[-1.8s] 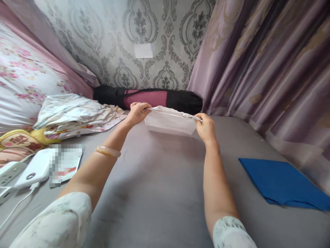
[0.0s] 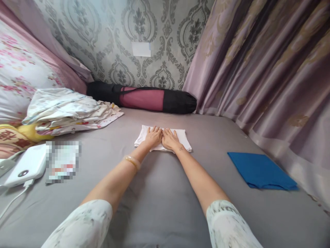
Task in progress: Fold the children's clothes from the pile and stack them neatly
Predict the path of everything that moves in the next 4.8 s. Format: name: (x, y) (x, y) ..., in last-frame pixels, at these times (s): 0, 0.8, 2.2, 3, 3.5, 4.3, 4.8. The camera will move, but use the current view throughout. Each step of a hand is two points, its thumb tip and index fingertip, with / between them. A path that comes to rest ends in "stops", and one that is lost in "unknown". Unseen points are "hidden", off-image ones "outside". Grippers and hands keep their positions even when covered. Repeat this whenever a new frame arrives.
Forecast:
left hand: (161, 135)/(162, 131) (158, 133)/(154, 129) (154, 134)/(152, 130) (159, 136)/(156, 131) (162, 137)/(161, 132) (154, 139)/(152, 136) (143, 135)/(145, 130)
right hand: (163, 137)/(162, 131) (170, 135)/(171, 130) (174, 136)/(176, 132) (170, 136)/(171, 132) (165, 136)/(166, 131) (156, 136)/(159, 130) (152, 134)/(154, 129)

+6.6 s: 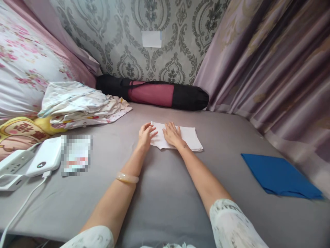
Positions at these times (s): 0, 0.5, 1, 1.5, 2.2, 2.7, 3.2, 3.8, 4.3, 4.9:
folded white garment: (174, 136) (174, 136) (174, 136) (174, 136) (174, 136) (174, 136) (173, 137) (173, 137) (174, 139) (219, 148)
left hand: (151, 127)/(150, 125) (149, 125)/(152, 126) (151, 126)/(154, 126) (153, 126)/(154, 126) (152, 127)/(154, 127) (155, 126)/(155, 127) (149, 132)/(147, 132) (151, 133)/(148, 134) (155, 130)/(152, 131) (197, 134)/(194, 134)
right hand: (163, 129)/(164, 124) (170, 133)/(170, 127) (181, 135)/(182, 129) (187, 134)/(188, 129) (181, 138)/(182, 131) (179, 140)/(180, 132) (197, 136)/(198, 140) (193, 137)/(193, 139) (194, 137)/(194, 137) (239, 146)/(239, 144)

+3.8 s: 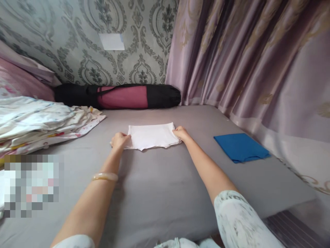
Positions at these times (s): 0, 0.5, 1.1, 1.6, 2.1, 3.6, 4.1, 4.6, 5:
folded white garment: (152, 136) (153, 137) (190, 136) (233, 140) (249, 143) (241, 146) (239, 146) (233, 145) (233, 145)
left hand: (130, 137)/(128, 139) (133, 133)/(130, 135) (172, 128)/(170, 129) (216, 137)/(212, 139) (230, 144)/(226, 139) (222, 147)/(224, 149) (221, 148)/(223, 150) (217, 146)/(218, 146) (189, 141)/(191, 140)
right hand: (172, 132)/(173, 133) (173, 131)/(173, 132) (209, 131)/(210, 129) (251, 126)/(249, 128) unknown

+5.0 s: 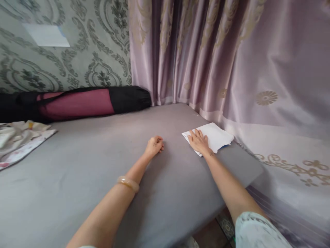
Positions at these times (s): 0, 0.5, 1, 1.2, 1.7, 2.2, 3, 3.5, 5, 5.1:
white baby top with blue trim and ties: hidden outside outside outside outside outside outside hidden (92, 139) (106, 138)
left hand: (160, 141)/(163, 141) (115, 145)/(119, 145) (109, 147)/(109, 142) (102, 147)/(105, 145) outside outside outside unknown
right hand: (189, 136)/(190, 131) (189, 135)/(190, 131) (156, 135)/(157, 131) (127, 145)/(130, 139) (113, 152)/(117, 144) (112, 152)/(117, 144) (112, 152)/(117, 144) (112, 152)/(116, 144) (121, 117)/(121, 118) (127, 113)/(127, 114)

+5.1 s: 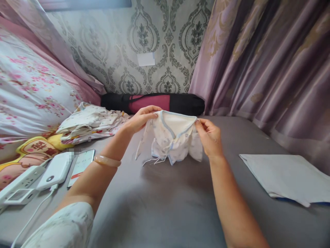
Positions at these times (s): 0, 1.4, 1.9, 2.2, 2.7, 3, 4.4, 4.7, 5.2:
white baby top with blue trim and ties: (173, 138) (175, 147) (175, 142) (178, 134) (178, 132) (177, 137) (173, 169) (173, 161) (173, 153)
left hand: (159, 117)/(162, 111) (159, 122)/(158, 123) (153, 114)/(153, 114) (158, 116)/(157, 116) (157, 116)/(158, 117) (159, 116)/(157, 118) (158, 139)/(160, 138) (160, 137)/(162, 139) (160, 133)/(162, 134)
right hand: (196, 121)/(193, 121) (198, 131)/(198, 133) (208, 122)/(205, 124) (207, 123)/(201, 124) (204, 121)/(199, 123) (201, 118)/(200, 121) (188, 154)/(188, 138) (182, 150)/(182, 139) (181, 141)/(182, 134)

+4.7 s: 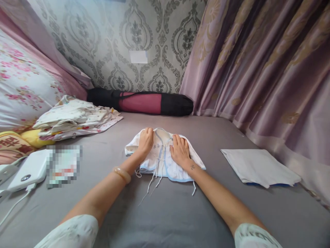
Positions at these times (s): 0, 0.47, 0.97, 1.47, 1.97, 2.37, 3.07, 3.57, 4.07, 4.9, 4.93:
white baby top with blue trim and ties: (163, 156) (163, 149) (164, 148) (164, 148) (166, 146) (164, 145) (164, 146) (164, 145) (167, 145) (161, 145) (161, 145)
left hand: (151, 134)/(153, 136) (151, 131)/(153, 132) (153, 127)/(154, 127) (155, 126)/(153, 127) (165, 135)/(164, 134) (172, 148)/(172, 145) (172, 148)/(171, 145) (173, 150)/(172, 145) (165, 138)/(165, 136) (134, 143)/(132, 143) (134, 143)/(132, 143)
right hand: (172, 146)/(172, 136) (171, 138)/(172, 131) (174, 129)/(173, 129) (173, 129)/(174, 128) (195, 136)/(195, 139) (196, 147)/(198, 148) (201, 140)/(204, 132) (205, 137)/(204, 131) (175, 137)/(176, 132) (153, 130)/(151, 129) (152, 130)/(149, 129)

